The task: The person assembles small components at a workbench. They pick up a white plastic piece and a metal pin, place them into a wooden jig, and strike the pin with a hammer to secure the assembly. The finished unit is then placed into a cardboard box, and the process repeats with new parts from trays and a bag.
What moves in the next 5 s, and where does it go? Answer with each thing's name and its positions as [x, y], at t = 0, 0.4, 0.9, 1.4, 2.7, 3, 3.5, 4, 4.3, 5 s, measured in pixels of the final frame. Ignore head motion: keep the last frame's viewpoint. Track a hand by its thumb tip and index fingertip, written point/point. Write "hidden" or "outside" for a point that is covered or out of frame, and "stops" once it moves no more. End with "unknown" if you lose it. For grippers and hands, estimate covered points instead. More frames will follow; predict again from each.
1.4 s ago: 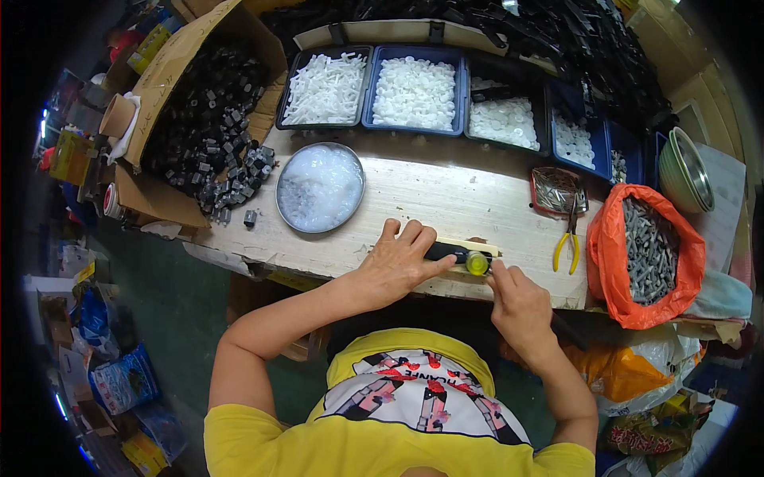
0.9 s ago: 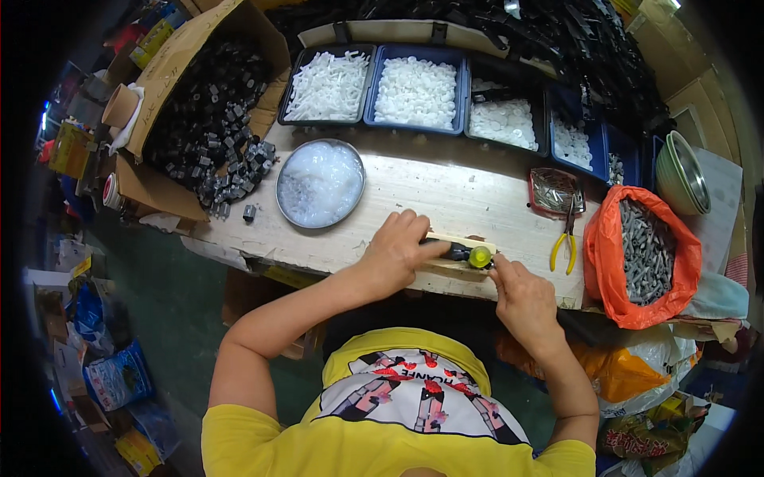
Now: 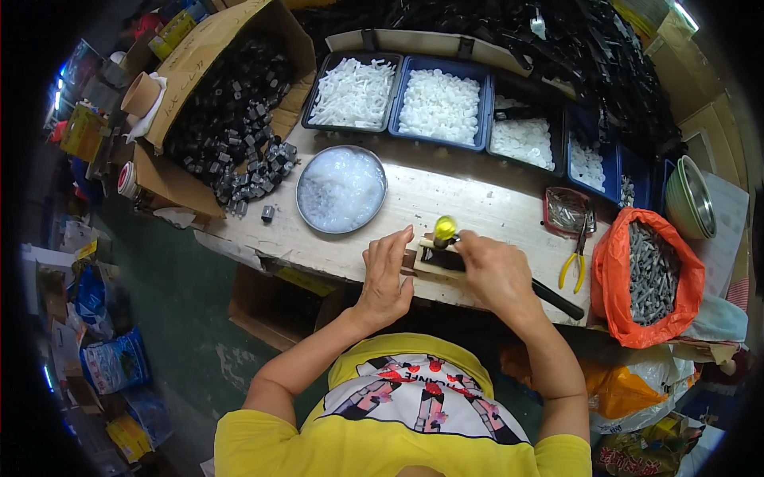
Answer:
yellow-faced hammer with black handle: [507, 270] [539, 279] [534, 272] stops
yellow-handled pliers: [578, 256] [578, 256] [580, 254] [479, 287] [576, 246] stops
black plastic strip assembly: [451, 260] [472, 266] [440, 259] [425, 273] hidden hidden hidden hidden hidden hidden
small gray block: [267, 213] [267, 213] [267, 213] [267, 213] [263, 212] [253, 221] [372, 249] [410, 250] [430, 257] [433, 258]
black plastic strip: [517, 112] [517, 112] [517, 112] [517, 112] [517, 112] [517, 112] [517, 122] [453, 260] [456, 262] [471, 265]
left hand: [408, 279]/[409, 231] [456, 275]/[478, 244] [450, 239]/[456, 221] [447, 274]/[446, 253] [274, 216]/[262, 206] [247, 215]/[256, 213] [359, 251]/[368, 239] [400, 252]/[407, 241] [425, 258]/[424, 250] [438, 241]/[434, 236]
right hand: [460, 250]/[470, 249] [525, 261]/[528, 244] [569, 262]/[575, 264] [469, 302]/[480, 292] [568, 249]/[579, 252] [538, 172]/[537, 164] [524, 137]/[517, 129] [451, 278]/[449, 271] [452, 272]/[448, 260] [501, 236]/[504, 227]

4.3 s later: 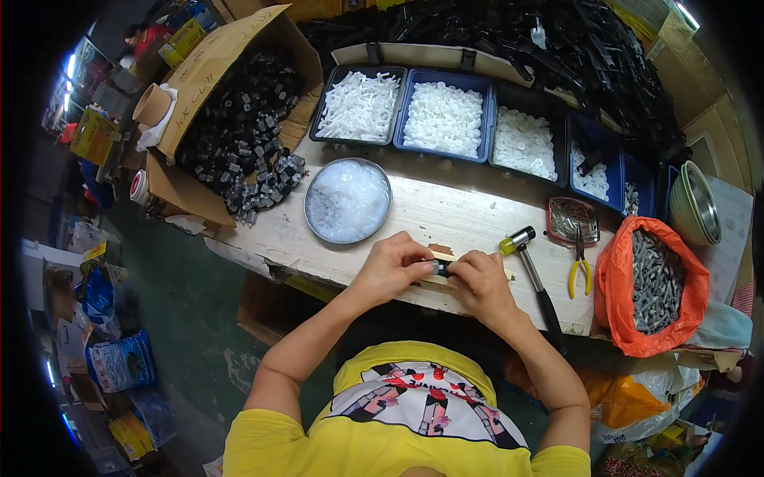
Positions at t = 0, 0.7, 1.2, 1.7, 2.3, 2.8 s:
left hand: [429, 268]/[429, 261] [442, 251]/[439, 246] [467, 140]/[457, 132] [445, 117]/[447, 113] [465, 256]/[469, 239] [459, 253]/[463, 233]
right hand: [456, 282]/[452, 270] [505, 247]/[507, 237] [556, 222]/[559, 218] [560, 220]/[562, 216] [481, 244]/[481, 242] [473, 246]/[475, 243]

